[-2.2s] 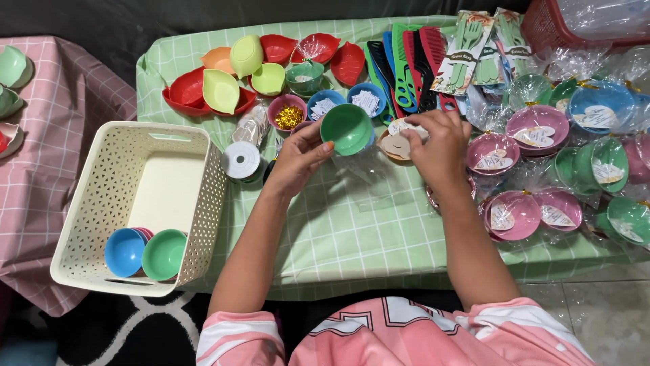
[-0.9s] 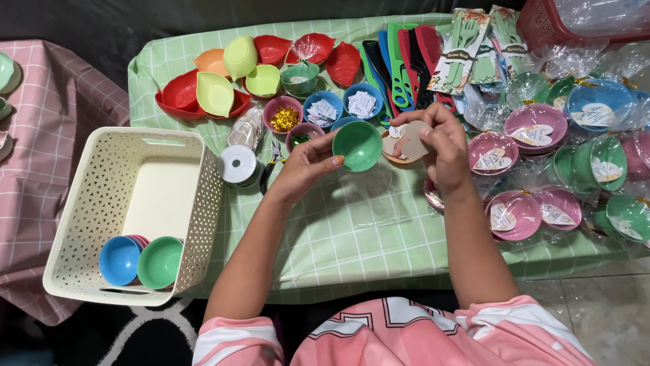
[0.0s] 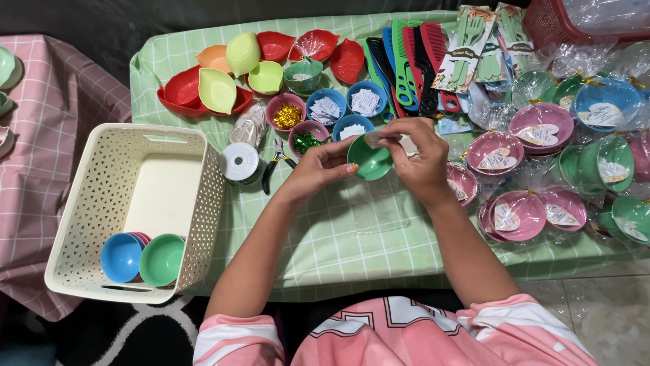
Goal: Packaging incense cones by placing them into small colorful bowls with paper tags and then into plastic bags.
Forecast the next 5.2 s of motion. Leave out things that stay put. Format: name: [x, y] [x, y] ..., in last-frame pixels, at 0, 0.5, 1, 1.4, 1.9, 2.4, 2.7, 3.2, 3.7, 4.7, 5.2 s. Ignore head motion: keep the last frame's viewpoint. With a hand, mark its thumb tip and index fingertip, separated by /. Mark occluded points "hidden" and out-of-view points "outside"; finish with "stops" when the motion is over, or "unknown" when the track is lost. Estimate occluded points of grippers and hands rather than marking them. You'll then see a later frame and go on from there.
small green bowl: [370, 157] [368, 156] [368, 156] [366, 149] [366, 156] [372, 166] [372, 174] [371, 174] [371, 171] [352, 194] [353, 173]
heart-shaped paper tag: [376, 139] [363, 155] [366, 152] [365, 143] [366, 149] [370, 157] [369, 164] [370, 166] [373, 162] [352, 196] [356, 175]
clear plastic bag: [379, 198] [379, 199] [379, 198] [375, 196] [377, 196] [386, 200] [385, 196] [386, 199] [378, 190] [353, 188] [355, 168]
left hand: [358, 170]/[359, 136] [358, 170]/[358, 135] [357, 170]/[358, 136] [351, 157]/[355, 132] [347, 151]/[352, 132] [349, 157]/[345, 160] [351, 155]/[348, 162] [349, 151]/[346, 157] [337, 136]/[348, 134] [353, 147]/[359, 135] [347, 145]/[344, 117]
right hand: [378, 139]/[383, 131] [361, 147]/[363, 151] [365, 143]/[369, 145] [389, 137]/[374, 121] [384, 132]/[376, 123] [387, 135]/[386, 142] [378, 140]/[380, 149] [379, 136]/[379, 143] [388, 130]/[385, 136] [351, 170]/[357, 161] [359, 158]/[367, 148]

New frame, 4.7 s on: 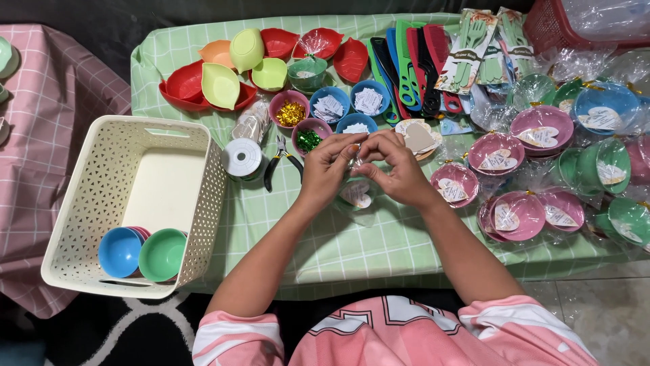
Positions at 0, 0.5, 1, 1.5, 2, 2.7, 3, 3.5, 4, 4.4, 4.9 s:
small green bowl: [355, 191] [357, 171] [355, 157] [356, 155] [354, 175] [355, 183] [365, 171] [363, 175] [369, 164] [364, 168] [365, 175]
heart-shaped paper tag: [355, 193] [360, 173] [359, 159] [360, 155] [361, 176] [361, 182] [369, 168] [366, 178] [374, 167] [369, 170] [369, 177]
clear plastic bag: [356, 185] [359, 165] [357, 151] [357, 149] [352, 167] [350, 170] [360, 161] [354, 164] [366, 157] [362, 160] [358, 165]
left hand: [357, 144]/[364, 133] [353, 143]/[349, 115] [355, 145]/[351, 123] [345, 134]/[349, 126] [345, 138]/[320, 122] [325, 126]/[321, 125] [347, 138]/[344, 127] [320, 122]/[323, 119] [353, 139]/[354, 137] [360, 145]/[356, 139] [330, 129]/[332, 132]
right hand: [355, 168]/[361, 158] [363, 156]/[371, 146] [407, 121]/[422, 98] [371, 140]/[364, 128] [364, 152]/[354, 148] [362, 157]/[351, 154] [374, 142]/[361, 140] [368, 142]/[358, 155] [389, 132]/[387, 162] [379, 133]/[370, 157] [371, 139]/[355, 147]

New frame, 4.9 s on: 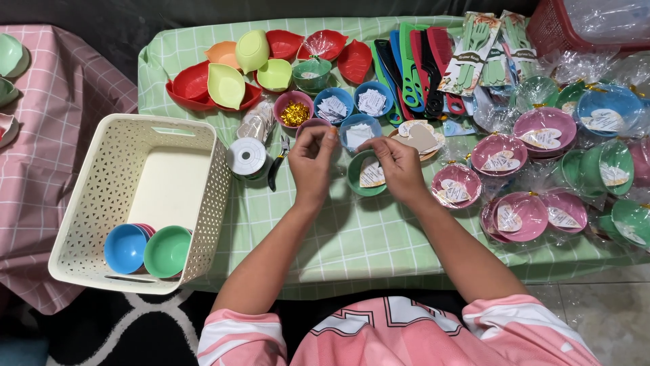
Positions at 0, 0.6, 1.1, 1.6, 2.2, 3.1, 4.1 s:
small green bowl: [368, 174] [359, 197] [367, 174] [371, 182] stops
heart-shaped paper tag: [372, 176] [366, 198] [372, 175] [374, 185] [369, 189] hidden hidden
clear plastic bag: [361, 165] [350, 183] [365, 164] [368, 172] stops
left hand: [333, 128]/[336, 131] [340, 132]/[339, 136] [369, 145]/[358, 135] [375, 149]/[371, 147] [353, 136]/[357, 130] [362, 143]/[362, 142] [365, 148]/[362, 146]
right hand: [374, 138]/[358, 146] [359, 165]/[348, 170] [379, 139]/[364, 136] [383, 146]/[369, 159] [364, 156]/[361, 164] [369, 155]/[365, 160] [363, 161]/[364, 164]

